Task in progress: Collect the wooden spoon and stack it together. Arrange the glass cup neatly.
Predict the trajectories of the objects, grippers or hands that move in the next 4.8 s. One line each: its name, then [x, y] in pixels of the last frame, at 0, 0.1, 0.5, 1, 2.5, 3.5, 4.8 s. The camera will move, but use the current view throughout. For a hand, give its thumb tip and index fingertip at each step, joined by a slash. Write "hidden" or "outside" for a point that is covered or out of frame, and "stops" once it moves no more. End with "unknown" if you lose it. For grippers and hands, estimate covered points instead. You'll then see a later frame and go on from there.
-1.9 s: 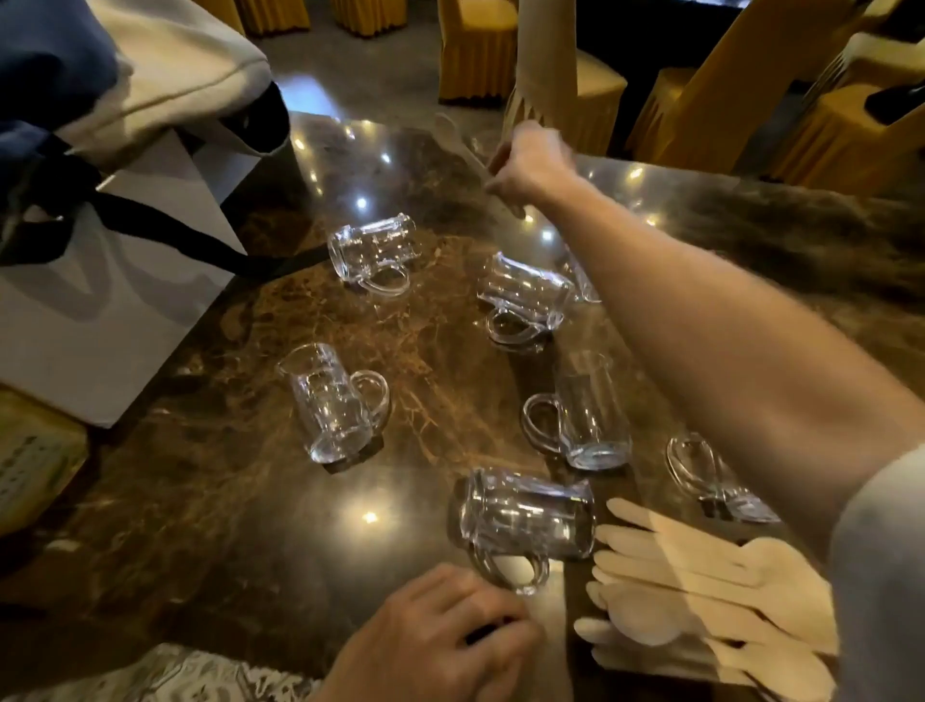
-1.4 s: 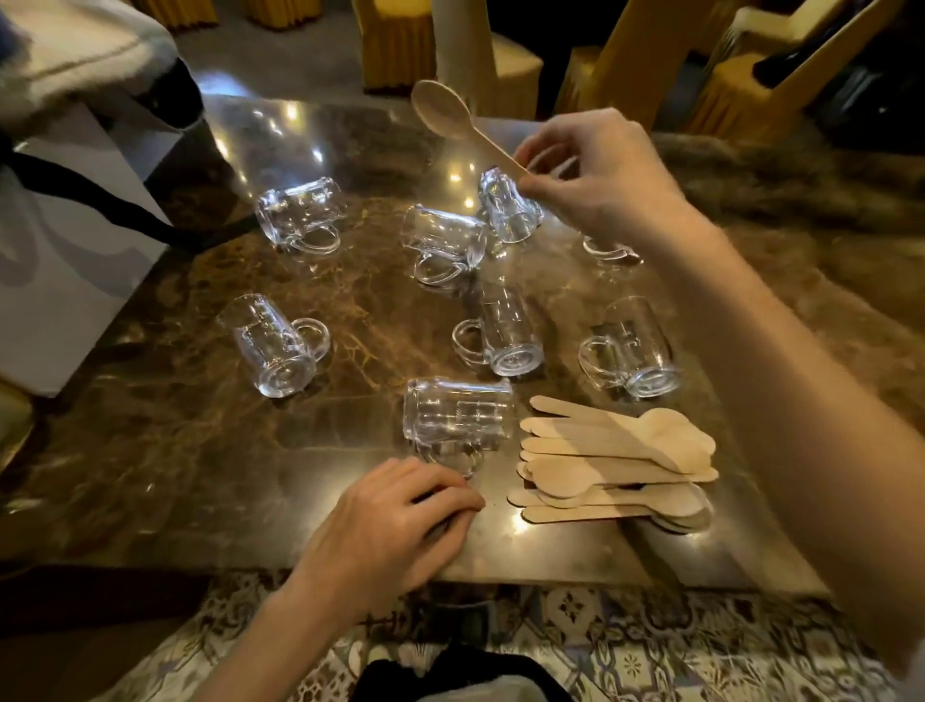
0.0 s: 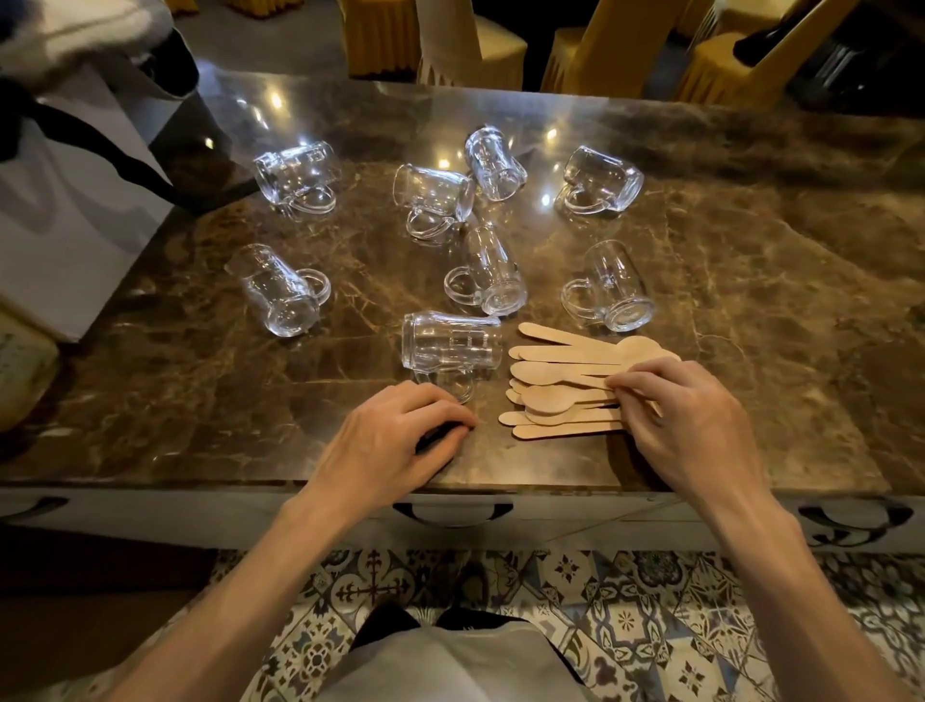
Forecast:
small glass mug: [275, 290] [275, 290] [275, 290] [284, 299] [289, 235] [343, 224] [350, 222]
small glass mug: [452, 342] [452, 342] [452, 342] [438, 341] [435, 247] [405, 208] [407, 202]
left hand: [463, 431]/[473, 418] [463, 432]/[472, 419] [449, 395]/[457, 376] [270, 304]/[331, 267] [267, 274]/[331, 215] [339, 204]/[375, 225] [301, 215]/[380, 222]
right hand: [618, 393]/[612, 383] [615, 387]/[609, 378] [481, 328]/[483, 293] [411, 361]/[406, 299] [417, 281]/[426, 193] [410, 242]/[390, 180] [411, 242]/[390, 177]

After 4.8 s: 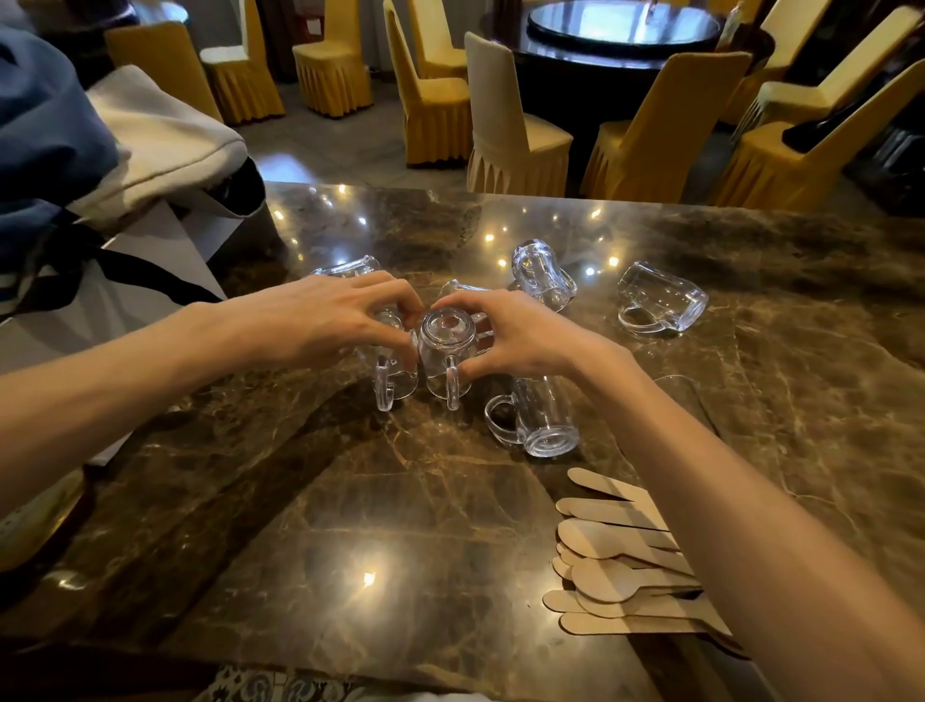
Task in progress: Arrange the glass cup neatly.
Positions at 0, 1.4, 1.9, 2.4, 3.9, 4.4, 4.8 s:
small glass mug: [543, 412] [553, 419] [554, 417] [554, 394] [516, 360] [518, 362] [517, 371]
small glass mug: [682, 410] [672, 409] [672, 406] [649, 384] [573, 361] [580, 363] [580, 372]
left hand: [339, 341]/[419, 352] [509, 448]/[591, 415] [523, 448]/[590, 420] [559, 432]/[589, 366] [556, 368]/[539, 305] [555, 358]/[543, 301] [397, 223]/[396, 216]
right hand: [450, 373]/[433, 303] [643, 469]/[710, 408] [656, 450]/[706, 402] [649, 411]/[675, 346] [564, 371]/[551, 313] [562, 365]/[551, 305] [510, 278]/[505, 249]

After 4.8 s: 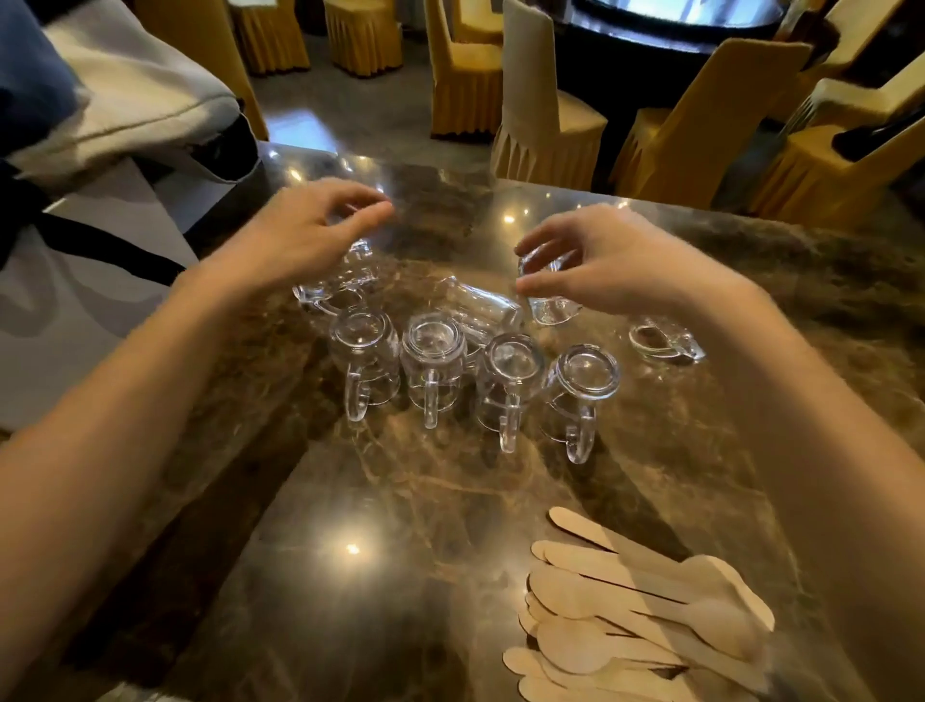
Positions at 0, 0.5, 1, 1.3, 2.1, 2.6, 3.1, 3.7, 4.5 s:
small glass mug: [335, 278] [327, 265] [335, 254] [364, 198] [704, 308] [680, 395] [657, 409] [647, 405] [643, 404]
small glass mug: [478, 308] [466, 302] [470, 273] [530, 211] [831, 315] [758, 412] [731, 420] [717, 419] [712, 421]
left hand: [384, 210]/[387, 200] [318, 287]/[295, 248] [328, 269]/[307, 219] [371, 197]/[353, 147] [789, 295]/[737, 220] [745, 409]/[726, 328] [714, 426]/[705, 349] [699, 435]/[689, 347] [570, 235]/[563, 228]
right hand: [505, 286]/[505, 250] [462, 341]/[478, 290] [464, 299]/[485, 240] [512, 235]/[537, 166] [804, 345]/[830, 238] [728, 428]/[746, 345] [708, 432]/[723, 353] [695, 434]/[712, 357] [708, 324]/[737, 289]

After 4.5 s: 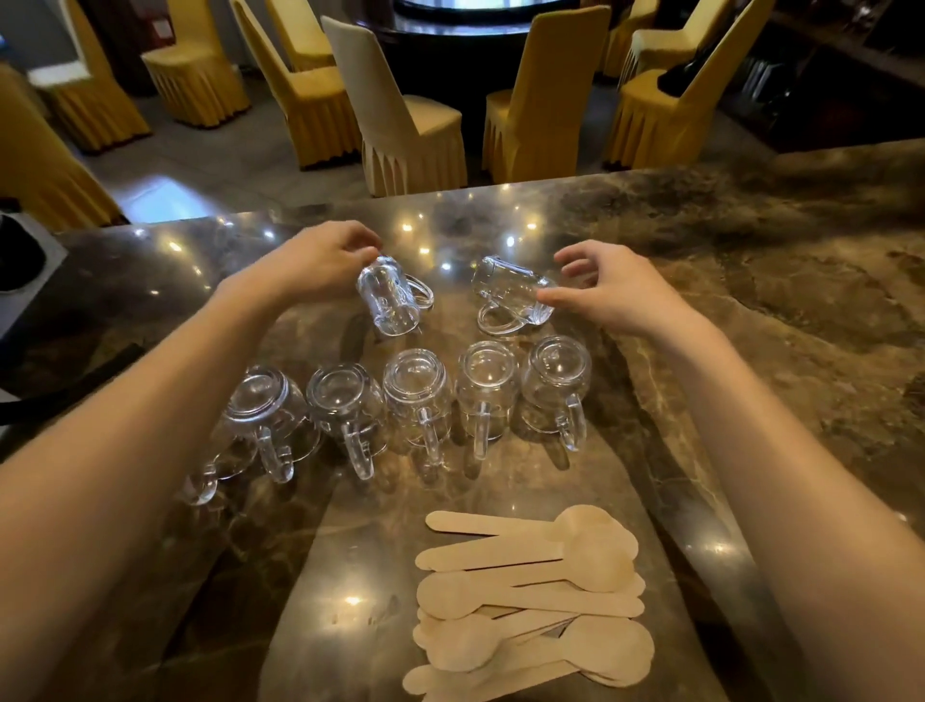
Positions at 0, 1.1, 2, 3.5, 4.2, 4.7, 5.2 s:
small glass mug: [389, 295] [389, 305] [434, 273] [629, 373] stops
small glass mug: [515, 290] [516, 287] [572, 283] [698, 347] [692, 359] stops
left hand: [382, 247]/[381, 241] [412, 269]/[397, 272] [431, 301]/[467, 238] [608, 381]/[685, 348] [606, 384]/[681, 359] [610, 384]/[680, 362] [613, 364]/[637, 302]
right hand: [530, 293]/[552, 252] [512, 317]/[537, 273] [562, 289]/[588, 229] [666, 358]/[679, 286] [669, 363]/[680, 291] [669, 366]/[680, 293] [669, 335]/[697, 256]

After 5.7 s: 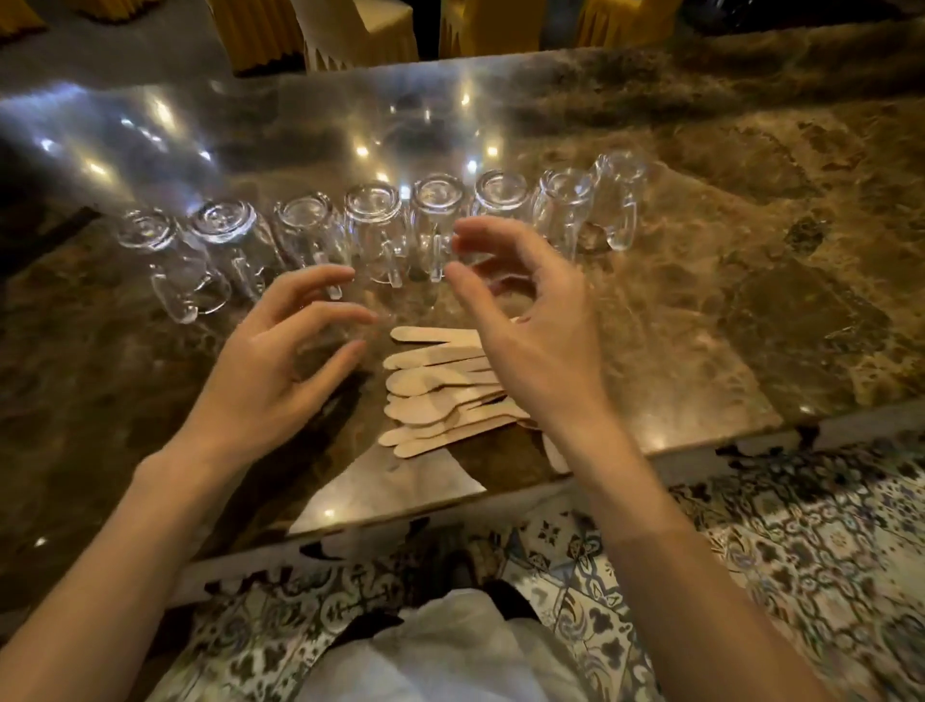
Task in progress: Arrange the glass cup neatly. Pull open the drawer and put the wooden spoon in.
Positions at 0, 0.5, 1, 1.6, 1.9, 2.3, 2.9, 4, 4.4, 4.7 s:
white drawer with black handle: [379, 541] [379, 541] [379, 541] [368, 537] [365, 569] [385, 632] outside outside outside outside
left hand: [359, 354]/[370, 322] [249, 447]/[235, 393] [229, 445]/[205, 391] [221, 447]/[200, 392] [219, 448]/[201, 393] [219, 450]/[199, 393] [221, 449]/[203, 394] stops
right hand: [450, 270]/[454, 233] [349, 471]/[352, 439] [395, 535]/[376, 533] [394, 534]/[375, 521] [401, 560]/[376, 569] [428, 631]/[387, 641] outside outside outside outside/[416, 607]

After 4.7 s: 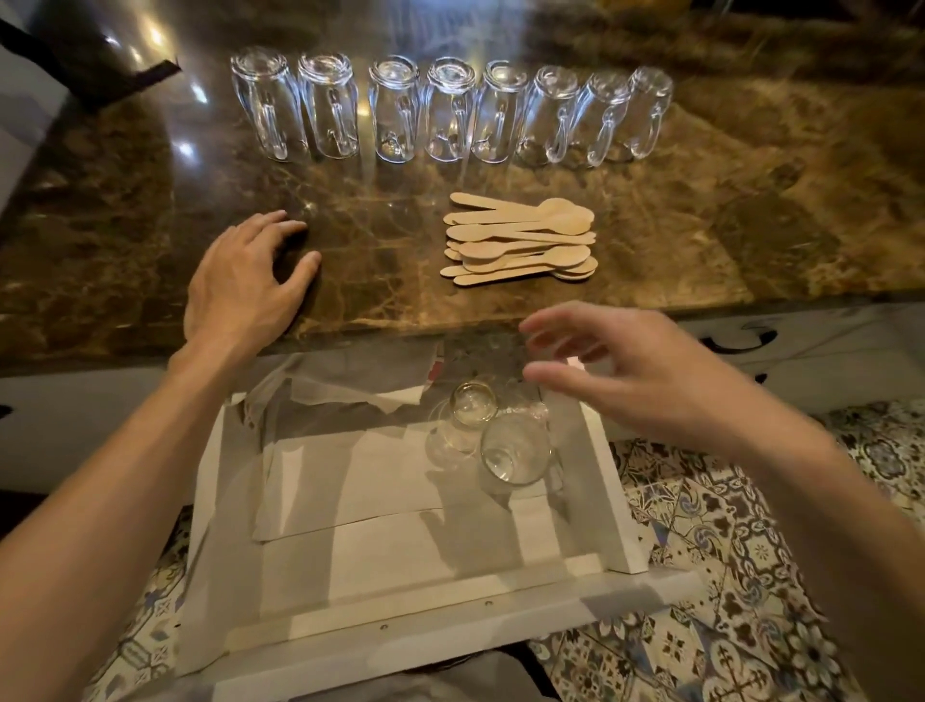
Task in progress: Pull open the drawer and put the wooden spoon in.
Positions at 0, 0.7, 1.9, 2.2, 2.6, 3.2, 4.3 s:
bunch of wooden spoons: [520, 240] [518, 238] [521, 248] [521, 239] [493, 188] [502, 186] [481, 202]
right hand: [521, 371]/[506, 320] [510, 301]/[494, 199] [509, 273]/[495, 238] [506, 261]/[499, 236] [486, 216]/[484, 182] [452, 169]/[467, 183] [430, 207]/[454, 203]

